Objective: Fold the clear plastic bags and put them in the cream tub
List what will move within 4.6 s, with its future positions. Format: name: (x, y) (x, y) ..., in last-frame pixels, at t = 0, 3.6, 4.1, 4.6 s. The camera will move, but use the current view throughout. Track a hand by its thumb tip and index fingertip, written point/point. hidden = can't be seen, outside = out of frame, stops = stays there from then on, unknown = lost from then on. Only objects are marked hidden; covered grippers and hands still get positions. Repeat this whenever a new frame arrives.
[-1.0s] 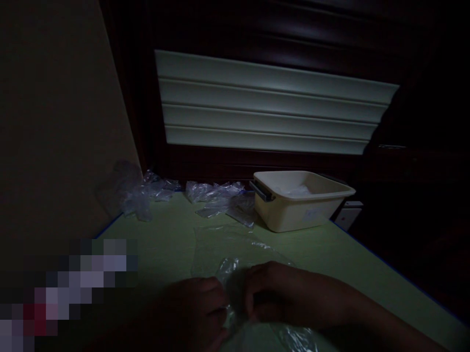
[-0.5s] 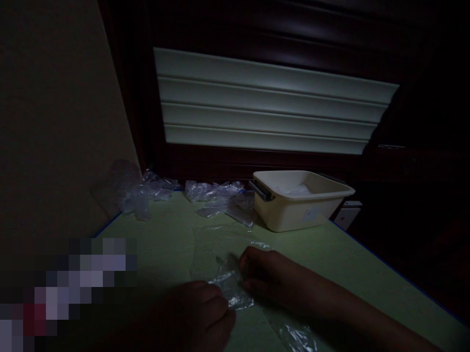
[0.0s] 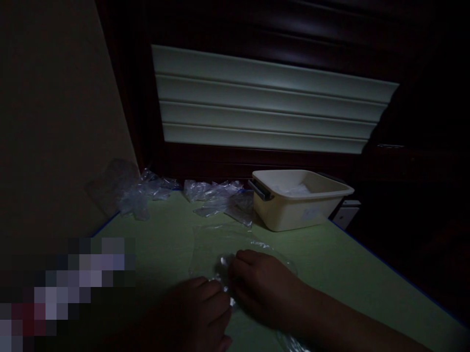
right hand: (233, 282)/(233, 286) (262, 307)/(254, 312) (264, 318)/(246, 304) (250, 290)/(250, 295)

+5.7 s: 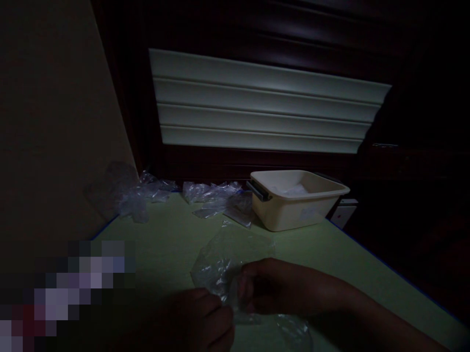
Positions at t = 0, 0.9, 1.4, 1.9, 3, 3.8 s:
left hand: (228, 327)/(225, 339) (230, 338)/(227, 329) (231, 339)/(228, 324) (237, 344)/(235, 318) (228, 326)/(232, 329) (230, 325)/(232, 328)
right hand: (249, 317)/(245, 308) (247, 300)/(236, 308) (247, 290)/(241, 294) (262, 263)/(263, 275) (277, 324)/(276, 336) (286, 320)/(258, 310)

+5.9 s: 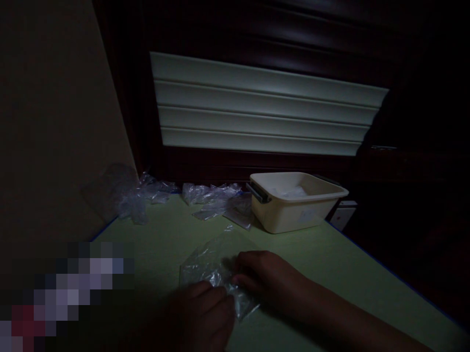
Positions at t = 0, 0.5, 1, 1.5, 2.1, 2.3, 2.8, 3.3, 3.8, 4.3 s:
clear plastic bag: (222, 278) (224, 278) (230, 281) (232, 287) (232, 288) (225, 283) (223, 282) (222, 281) stops
left hand: (231, 333)/(232, 330) (237, 342)/(236, 318) (234, 341)/(236, 316) (206, 282)/(210, 291) (210, 284)/(217, 294) (223, 329)/(227, 336) (222, 344)/(229, 336) (227, 349)/(228, 334) outside/(232, 326) unknown
right hand: (236, 280)/(237, 282) (256, 307)/(245, 311) (274, 286)/(268, 299) (282, 267)/(277, 278) (277, 302)/(269, 300) (273, 338)/(256, 323) (267, 335)/(253, 326) (260, 324)/(250, 321) (258, 308)/(248, 306) (244, 293)/(241, 299)

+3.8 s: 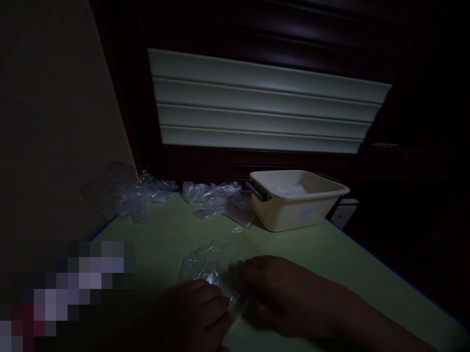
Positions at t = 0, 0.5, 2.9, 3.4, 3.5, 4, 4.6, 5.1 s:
clear plastic bag: (222, 278) (220, 276) (227, 273) (230, 276) (230, 275) (223, 276) (223, 302) (226, 305)
right hand: (258, 306)/(247, 304) (244, 290)/(241, 296) (282, 272)/(275, 273) (285, 278)/(288, 282) (285, 272)/(287, 275) (269, 295)/(253, 284) (260, 263)/(248, 261) (255, 245)/(254, 249)

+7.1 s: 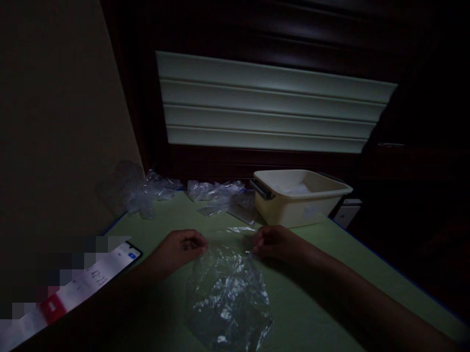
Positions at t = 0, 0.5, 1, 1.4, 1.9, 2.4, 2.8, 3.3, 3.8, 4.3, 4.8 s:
clear plastic bag: (228, 292) (231, 294) (230, 294) (232, 294) (233, 295) (233, 290) (228, 275) (229, 274) (229, 280) (228, 281) (225, 280)
right hand: (251, 254)/(255, 249) (253, 251)/(256, 249) (264, 253)/(253, 260) (258, 253)/(257, 260) (260, 259)/(257, 253) (255, 246)/(256, 249) (248, 247)/(248, 232) (251, 253)/(256, 254) (261, 256)/(255, 259) (261, 276)/(233, 279) outside/(224, 278)

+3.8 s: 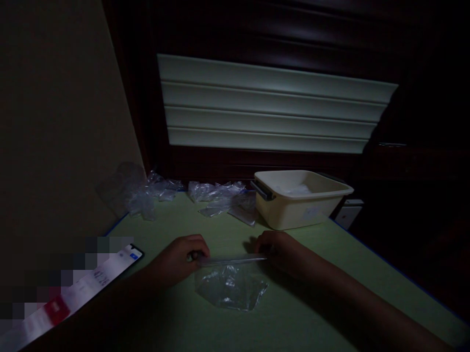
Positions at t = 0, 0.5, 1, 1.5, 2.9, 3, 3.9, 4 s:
clear plastic bag: (231, 281) (229, 281) (226, 281) (227, 280) (232, 264) stops
left hand: (206, 260)/(207, 264) (206, 259)/(207, 266) (201, 255)/(208, 262) (191, 270)/(198, 282) unknown
right hand: (262, 256)/(256, 260) (262, 277)/(234, 279) outside/(226, 279) (251, 298)/(241, 294) (251, 265)/(247, 247) (251, 264)/(250, 251) (255, 264)/(255, 262) (260, 263)/(251, 259)

